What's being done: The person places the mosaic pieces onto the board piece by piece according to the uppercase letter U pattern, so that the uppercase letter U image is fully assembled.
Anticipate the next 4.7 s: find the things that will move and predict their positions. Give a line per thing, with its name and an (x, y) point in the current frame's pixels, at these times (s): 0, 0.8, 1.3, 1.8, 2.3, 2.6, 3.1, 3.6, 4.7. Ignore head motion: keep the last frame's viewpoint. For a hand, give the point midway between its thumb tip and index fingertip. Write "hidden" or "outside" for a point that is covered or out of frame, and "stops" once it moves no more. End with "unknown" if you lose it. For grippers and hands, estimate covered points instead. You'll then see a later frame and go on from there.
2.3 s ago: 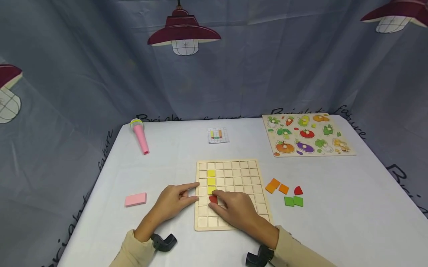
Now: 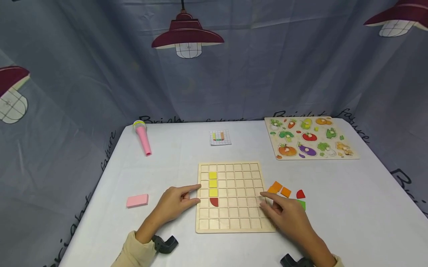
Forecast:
green square mosaic piece: hidden (291, 203) (291, 204) (291, 205) (288, 205) (284, 205) (289, 207) (286, 206) (255, 201)
right hand: (264, 202) (292, 204) (295, 207) (294, 206) (290, 207) (284, 207) (295, 210) (293, 210) (262, 203)

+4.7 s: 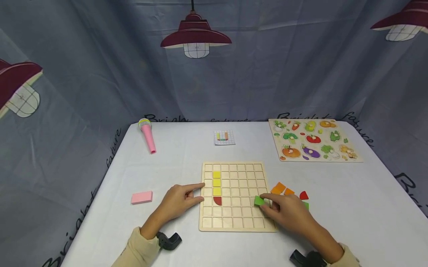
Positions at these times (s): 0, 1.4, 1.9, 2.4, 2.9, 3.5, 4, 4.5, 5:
green square mosaic piece: (259, 201) (227, 200) stops
right hand: (265, 203) (231, 203) (233, 202) (249, 201) (278, 206) (306, 206) stops

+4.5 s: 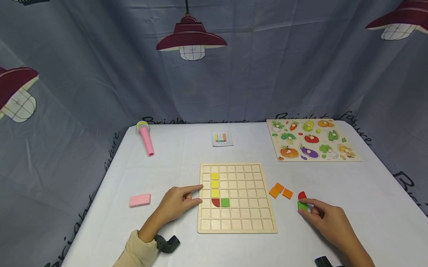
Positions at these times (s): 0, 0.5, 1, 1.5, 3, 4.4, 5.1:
green square mosaic piece: (302, 206) (303, 207) (298, 207) (283, 202) (245, 205) (234, 202) (234, 202)
right hand: (305, 209) (305, 209) (300, 209) (284, 206) (245, 208) (248, 199) (285, 193)

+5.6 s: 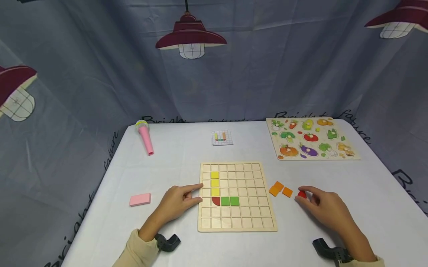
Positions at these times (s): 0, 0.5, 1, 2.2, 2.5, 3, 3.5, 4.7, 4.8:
red quarter-circle mosaic piece: (302, 194) (301, 204) (300, 204) (294, 205) (289, 203) (270, 201) (253, 203) (244, 201) (244, 201)
right hand: (303, 195) (308, 210) (306, 208) (299, 208) (294, 206) (275, 206) (258, 206) (248, 203) (247, 202)

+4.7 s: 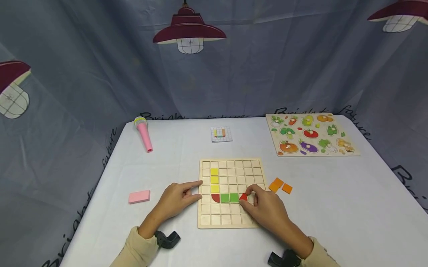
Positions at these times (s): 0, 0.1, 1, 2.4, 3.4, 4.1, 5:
orange square mosaic piece: (287, 188) (287, 188) (287, 188) hidden (287, 188) (288, 188) (272, 185)
right hand: (247, 200) (247, 199) (247, 200) (271, 189) (292, 190) (292, 191) (277, 187)

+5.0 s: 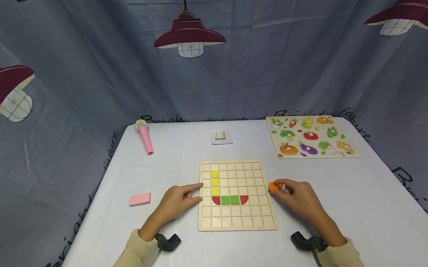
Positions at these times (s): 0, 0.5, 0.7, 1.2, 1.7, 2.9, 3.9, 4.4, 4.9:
orange square mosaic piece: (273, 187) (257, 186) (252, 187) (245, 190) stops
right hand: (277, 189) (261, 189) (256, 190) (248, 193) (246, 192) (265, 188) (284, 184) stops

